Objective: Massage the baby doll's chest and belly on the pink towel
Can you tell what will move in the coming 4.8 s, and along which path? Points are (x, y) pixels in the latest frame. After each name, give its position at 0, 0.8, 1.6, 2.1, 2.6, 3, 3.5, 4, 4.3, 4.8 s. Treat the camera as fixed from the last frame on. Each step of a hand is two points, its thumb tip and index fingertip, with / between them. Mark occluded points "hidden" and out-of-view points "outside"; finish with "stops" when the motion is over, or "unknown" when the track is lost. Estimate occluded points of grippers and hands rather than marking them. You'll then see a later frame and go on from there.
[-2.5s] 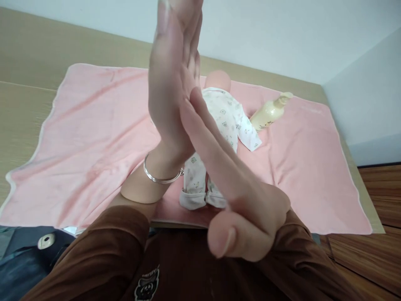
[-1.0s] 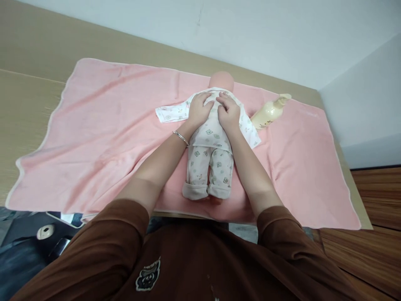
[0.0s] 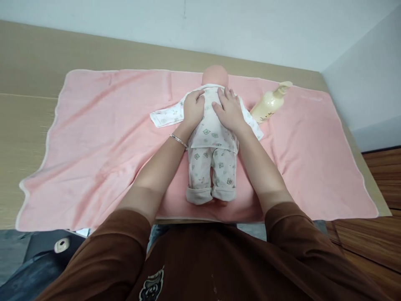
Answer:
left hand: (201, 97)/(207, 92) (202, 96)/(209, 93) (203, 96)/(206, 95) (214, 103)/(216, 104) (214, 104)/(211, 99) (206, 95)/(207, 97) (208, 98)/(210, 106) (211, 105)/(213, 111) (208, 97)/(209, 101) (208, 96)/(208, 93)
right hand: (211, 103)/(215, 91) (209, 111)/(210, 96) (210, 112)/(204, 98) (220, 101)/(227, 93) (221, 99)/(223, 97) (214, 111)/(215, 97) (213, 105)/(216, 98) (218, 97)/(221, 95) (212, 109)/(215, 101) (219, 97)/(219, 98)

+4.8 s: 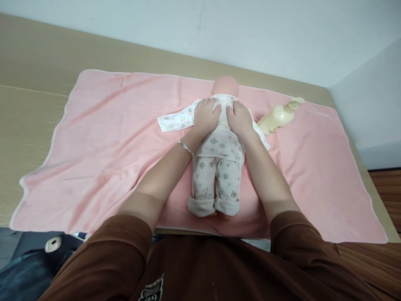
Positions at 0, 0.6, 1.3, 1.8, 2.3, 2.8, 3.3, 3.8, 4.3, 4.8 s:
left hand: (218, 104)/(218, 101) (219, 105)/(217, 100) (215, 106)/(216, 106) (214, 106)/(215, 110) (216, 115)/(218, 117) (216, 108)/(217, 110) (216, 107)/(218, 110) (219, 115)/(221, 120) (217, 106)/(218, 106) (217, 106)/(217, 101)
right hand: (228, 106)/(228, 106) (228, 105)/(228, 105) (224, 117)/(226, 107) (221, 116)/(227, 103) (226, 109)/(231, 102) (226, 110)/(227, 109) (222, 118)/(226, 106) (229, 106)/(231, 104) (224, 114)/(225, 108) (225, 109)/(227, 103)

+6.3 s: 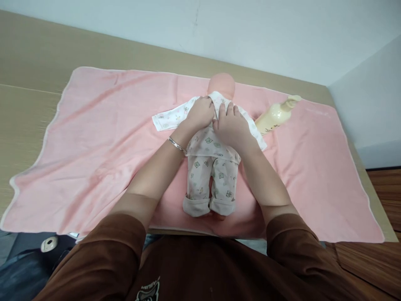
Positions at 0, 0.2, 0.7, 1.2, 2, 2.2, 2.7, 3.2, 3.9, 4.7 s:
left hand: (210, 104)/(217, 109) (214, 104)/(215, 105) (210, 104)/(215, 109) (216, 113)/(218, 115) (213, 110)/(217, 110) (211, 103)/(215, 108) (212, 103)/(215, 103) (214, 102)/(215, 101) (213, 107)/(216, 114) (213, 108)/(213, 115)
right hand: (214, 120)/(221, 104) (220, 112)/(222, 106) (219, 115)/(226, 101) (223, 106)/(227, 102) (221, 109)/(227, 100) (217, 115)/(221, 102) (221, 106)/(224, 98) (219, 106)/(223, 97) (221, 110)/(222, 106) (222, 110)/(223, 107)

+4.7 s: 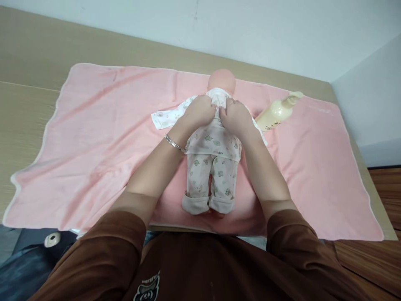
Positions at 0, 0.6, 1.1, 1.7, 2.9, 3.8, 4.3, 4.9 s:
left hand: (213, 105)/(213, 112) (217, 106)/(215, 112) (215, 100)/(214, 102) (212, 102)/(217, 104) (214, 99)/(216, 96) (215, 111)/(216, 115) (211, 104)/(213, 104) (214, 99)/(217, 101)
right hand: (222, 107)/(224, 104) (223, 104)/(227, 100) (224, 107)/(221, 101) (216, 111)/(221, 97) (224, 103)/(226, 92) (222, 105)/(226, 96) (220, 109)/(222, 104) (218, 112)/(221, 101)

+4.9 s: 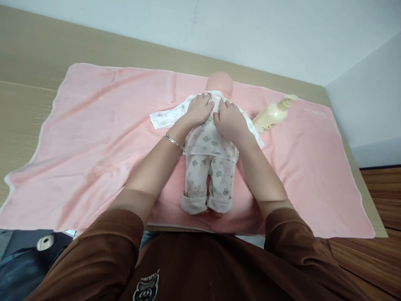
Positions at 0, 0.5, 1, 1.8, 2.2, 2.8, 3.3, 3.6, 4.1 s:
left hand: (212, 101)/(215, 103) (215, 109)/(218, 110) (214, 107)/(213, 105) (212, 101)/(213, 98) (212, 101)/(214, 97) (222, 110)/(226, 106) (214, 103)/(214, 99) (214, 106)/(213, 102) (212, 104)/(215, 102)
right hand: (217, 113)/(219, 103) (220, 104)/(222, 103) (219, 103)/(221, 100) (216, 105)/(221, 97) (216, 104)/(222, 95) (222, 104)/(224, 93) (217, 108)/(224, 96) (219, 111)/(221, 102) (213, 113)/(217, 99)

